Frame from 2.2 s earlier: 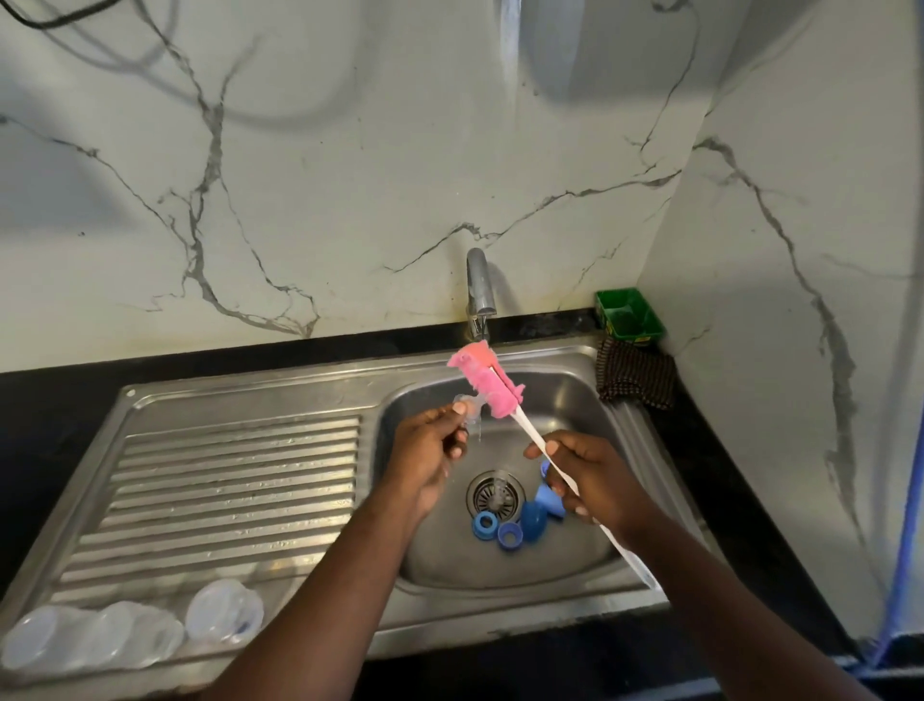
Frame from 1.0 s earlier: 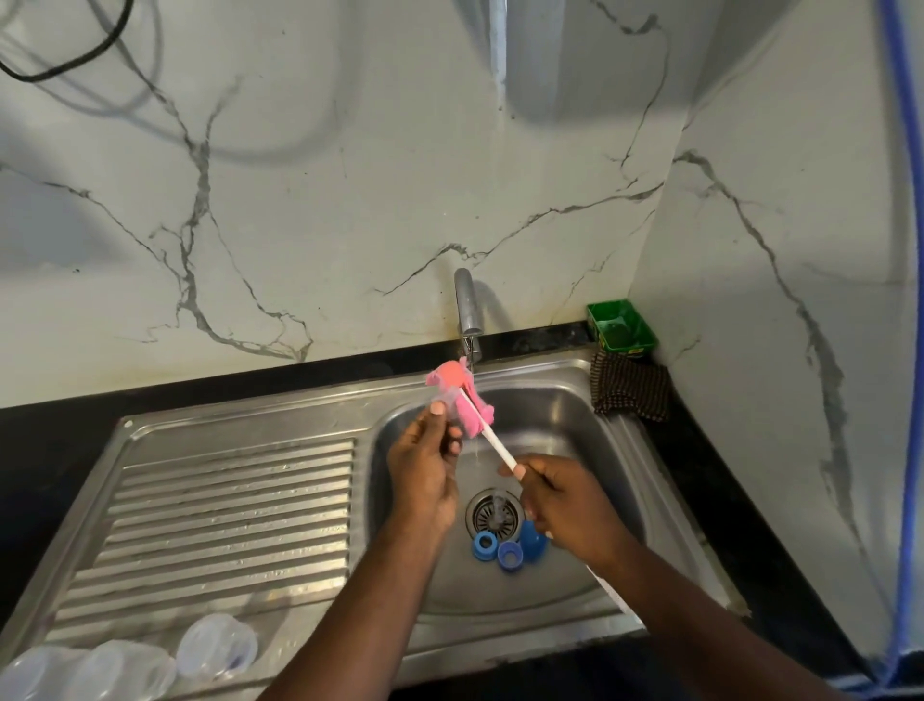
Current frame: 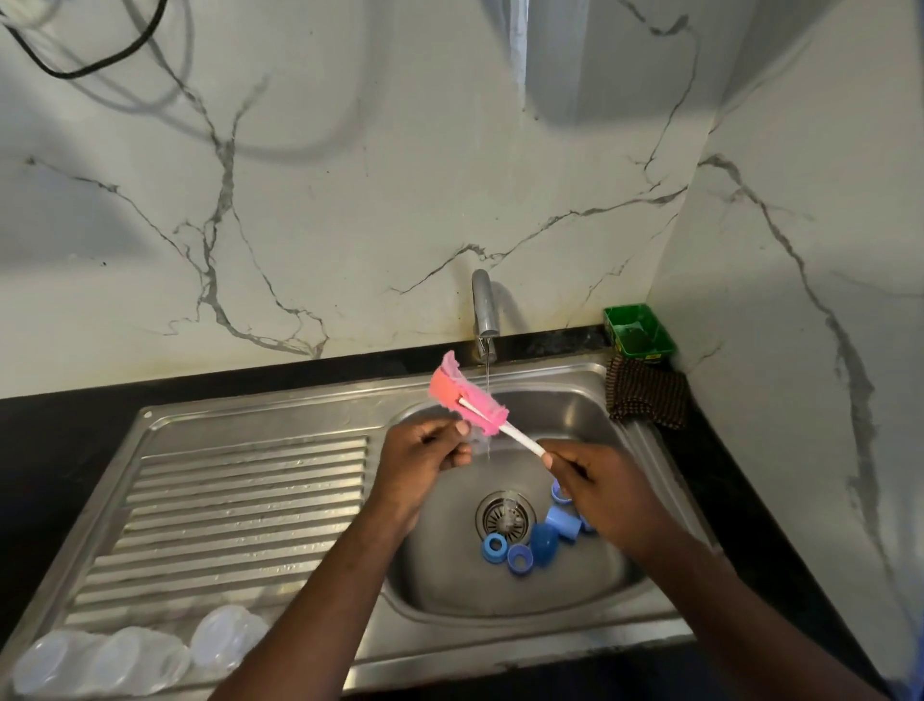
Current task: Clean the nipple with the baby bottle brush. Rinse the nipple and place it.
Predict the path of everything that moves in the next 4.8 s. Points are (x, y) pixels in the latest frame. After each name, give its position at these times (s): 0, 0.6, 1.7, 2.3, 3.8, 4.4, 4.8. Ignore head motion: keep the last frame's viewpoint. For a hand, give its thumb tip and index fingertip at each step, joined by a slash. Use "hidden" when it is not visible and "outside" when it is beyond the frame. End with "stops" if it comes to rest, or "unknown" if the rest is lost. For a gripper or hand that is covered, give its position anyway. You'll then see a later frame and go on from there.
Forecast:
pink sponge bottle brush with white handle: (485, 415) (478, 436) (474, 414) (477, 427) (533, 448) (737, 494) (740, 484)
clear silicone bottle nipple: (471, 429) hidden (467, 441) hidden (476, 429) (628, 525) (577, 496)
left hand: (463, 428)/(470, 427) (448, 415)/(452, 411) (463, 439)/(471, 430) (469, 447)/(484, 451) (474, 432)/(484, 431) (625, 522)/(637, 532) (575, 499)/(581, 500)
right hand: (545, 456)/(547, 478) (535, 482)/(528, 485) (525, 466)/(515, 471) (529, 475)/(520, 464) (588, 505)/(577, 502) (781, 559)/(784, 555) (733, 518)/(728, 499)

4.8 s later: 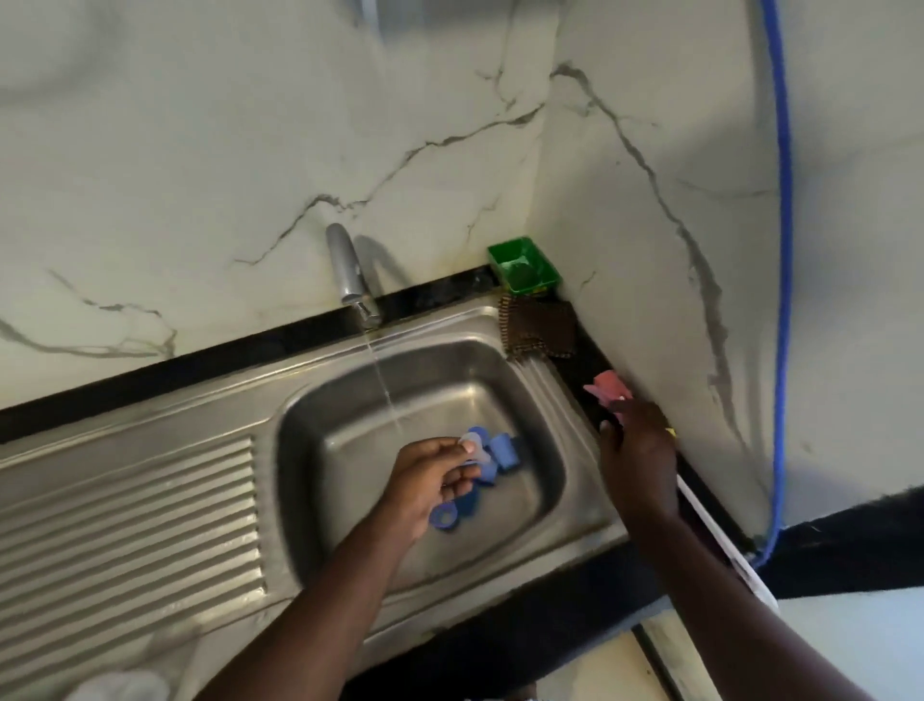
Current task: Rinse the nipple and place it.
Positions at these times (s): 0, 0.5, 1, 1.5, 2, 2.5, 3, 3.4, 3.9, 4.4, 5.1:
clear silicone bottle nipple: (472, 447) (358, 361) (355, 361) (351, 347) (355, 354) (356, 344) (352, 341) (366, 358) (357, 360) (353, 346) (353, 354)
left hand: (471, 451)/(477, 450) (358, 362)/(367, 365) (361, 361)/(367, 360) (352, 341)/(363, 349) (359, 360)/(358, 354) (346, 347)/(352, 348) (354, 349)/(359, 340) (367, 352)/(370, 352) (351, 353)/(354, 365) (354, 346)/(351, 335) (353, 351)/(352, 351)
right hand: (614, 431)/(609, 414) (364, 373)/(359, 365) (367, 349)/(359, 346) (357, 347)/(359, 351) (358, 371)/(351, 361) (355, 356)/(363, 332) (363, 342)/(362, 344) (369, 357)/(363, 356) (359, 350)/(363, 345) (353, 357)/(354, 351) (361, 359)/(362, 351)

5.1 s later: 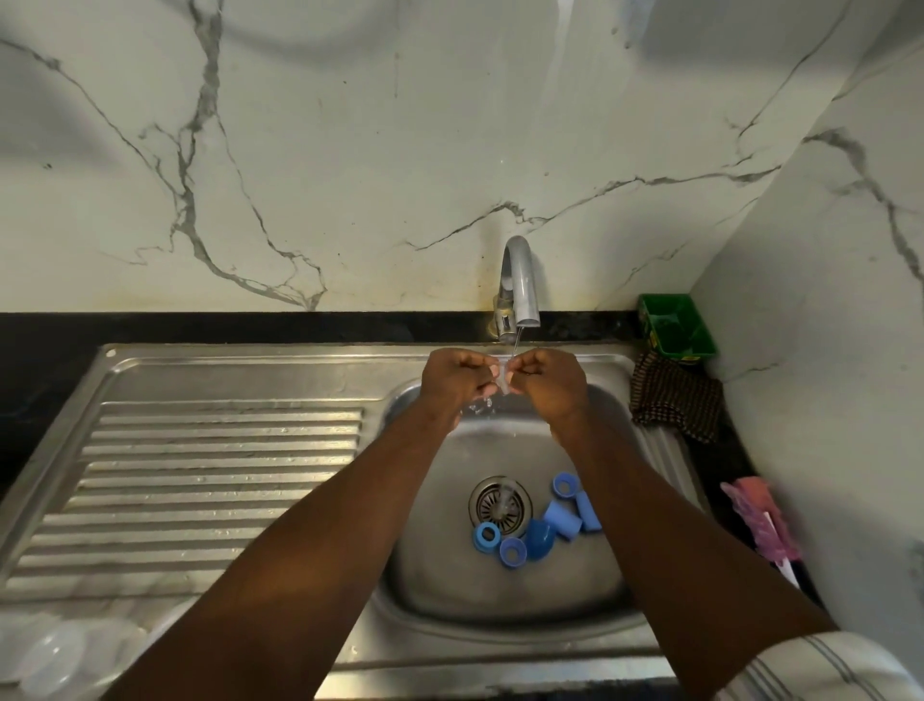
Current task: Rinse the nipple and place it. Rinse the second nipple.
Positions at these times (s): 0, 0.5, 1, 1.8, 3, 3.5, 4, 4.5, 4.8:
clear silicone bottle nipple: (502, 374) (497, 410) (509, 420) (492, 431) (246, 546) (239, 553) stops
left hand: (498, 369)/(495, 368) (494, 420)/(493, 413) (505, 426)/(511, 419) (456, 481)/(463, 485) (158, 501)/(172, 513) (374, 477)/(374, 492) (465, 498)/(469, 504) (477, 502)/(474, 510) (475, 499)/(471, 506)
right hand: (502, 379)/(505, 371) (491, 416)/(498, 413) (512, 418)/(512, 428) (507, 435)/(510, 436) (235, 551)/(233, 536) (450, 490)/(437, 488) (555, 497)/(545, 500) (508, 496)/(505, 482) (507, 489)/(505, 483)

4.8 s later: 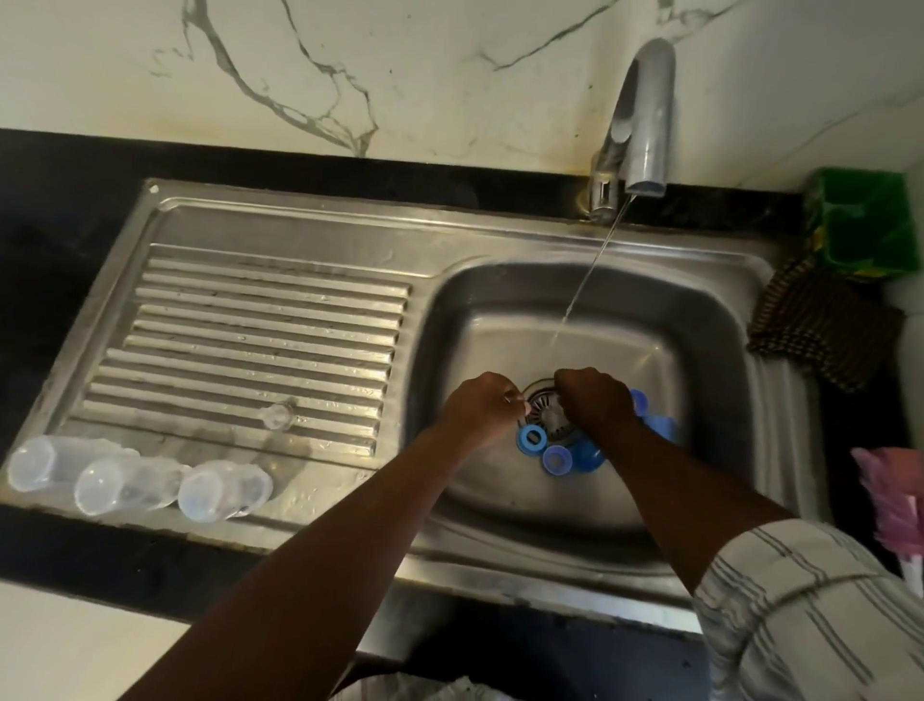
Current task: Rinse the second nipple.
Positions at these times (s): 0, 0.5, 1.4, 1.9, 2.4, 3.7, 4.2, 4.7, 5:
pink sponge bottle brush with white handle: (902, 520) (902, 520) (902, 520) (902, 520) (902, 520) (902, 520) (902, 520) (902, 520) (903, 482)
clear silicone bottle nipple: hidden (563, 311) (600, 270) (592, 277) (581, 273) (587, 281) (593, 274) (653, 391) (723, 452)
left hand: (525, 405)/(521, 410) (544, 327)/(551, 310) (596, 271)/(600, 256) (587, 269)/(587, 251) (577, 269)/(587, 260) (582, 263)/(589, 264) (591, 273)/(594, 263) (653, 400)/(634, 388) (721, 453)/(711, 449)
right hand: (566, 396)/(565, 389) (577, 304)/(580, 305) (596, 289)/(604, 269) (572, 297)/(582, 270) (597, 257)/(589, 270) (595, 254)/(595, 265) (598, 266)/(589, 260) (689, 377)/(668, 366) (894, 513)/(871, 495)

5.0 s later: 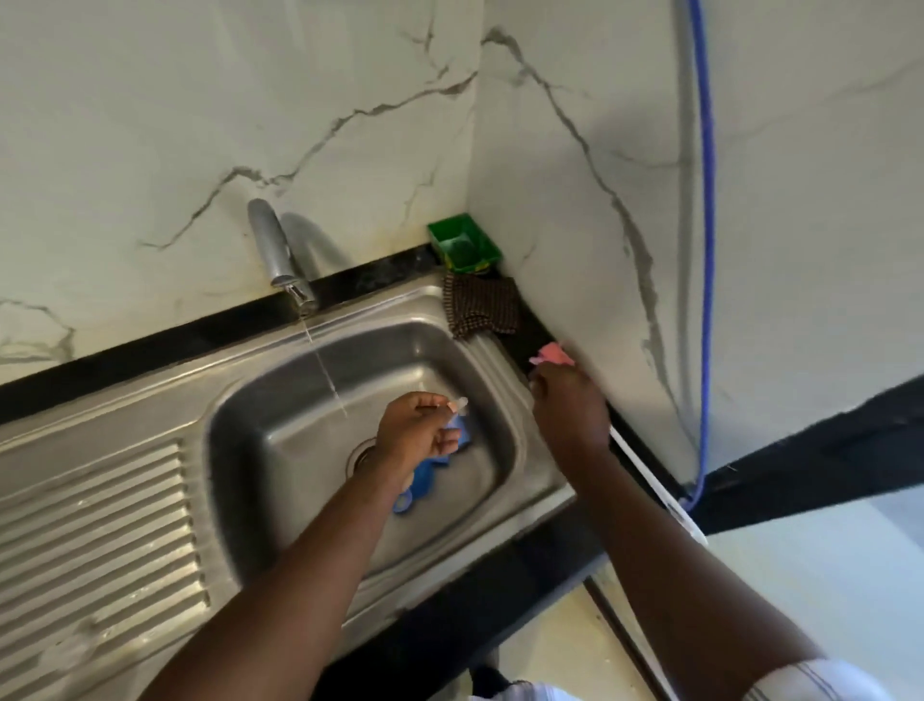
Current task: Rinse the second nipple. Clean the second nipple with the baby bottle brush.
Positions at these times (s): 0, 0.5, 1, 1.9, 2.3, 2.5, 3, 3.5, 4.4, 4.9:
pink sponge bottle brush with white handle: (562, 364) (579, 385) (467, 349) (312, 372) (317, 378) (333, 376) (339, 378) (331, 369) (358, 372) (356, 370)
clear silicone bottle nipple: (458, 406) (496, 411) (381, 386) (276, 380) (282, 385) (286, 387) (298, 388) (310, 388) (332, 388) (335, 393)
left hand: (456, 407)/(452, 409) (488, 409)/(491, 400) (377, 396)/(381, 381) (287, 389)/(288, 384) (286, 390)/(294, 389) (298, 392)/(291, 383) (296, 387)/(300, 384) (325, 387)/(338, 380) (335, 393)/(331, 375) (337, 406)/(332, 385)
right hand: (542, 379)/(534, 378) (613, 423)/(610, 415) (500, 401)/(504, 387) (358, 408)/(351, 412) (364, 411)/(362, 410) (385, 407)/(378, 406) (389, 408)/(383, 411) (376, 402)/(371, 405) (403, 407)/(410, 424) (400, 402)/(402, 414)

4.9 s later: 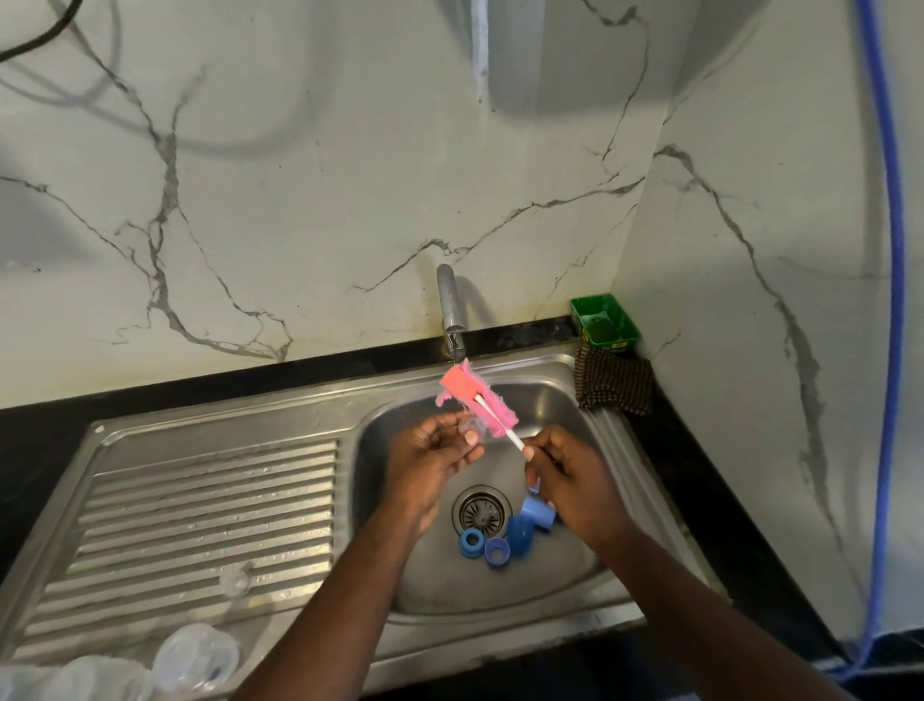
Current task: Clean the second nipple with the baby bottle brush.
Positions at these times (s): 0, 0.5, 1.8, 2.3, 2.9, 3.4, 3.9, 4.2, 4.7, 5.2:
pink sponge bottle brush with white handle: (494, 413) (484, 420) (492, 437) (506, 419) (517, 436) (521, 425) (498, 441) (501, 439) (498, 412) (525, 412)
clear silicone bottle nipple: (474, 429) (473, 442) hidden (484, 437) (462, 437) (465, 441) (463, 443) (470, 441) (495, 436) (517, 440)
left hand: (473, 441)/(472, 422) (468, 442)/(445, 395) (482, 453)/(462, 440) (484, 441)/(454, 418) (464, 444)/(467, 428) (473, 457)/(462, 421) (469, 450)/(463, 437) (466, 449)/(470, 440) (484, 444)/(489, 433) (506, 448)/(512, 435)
right hand: (527, 451)/(528, 461) (522, 452)/(526, 464) (530, 465)/(537, 465) (543, 453)/(549, 467) (557, 469)/(557, 472) (557, 461)/(546, 450) (538, 471)/(527, 469) (541, 469)/(532, 465) (527, 450)/(520, 444) (559, 454)/(548, 447)

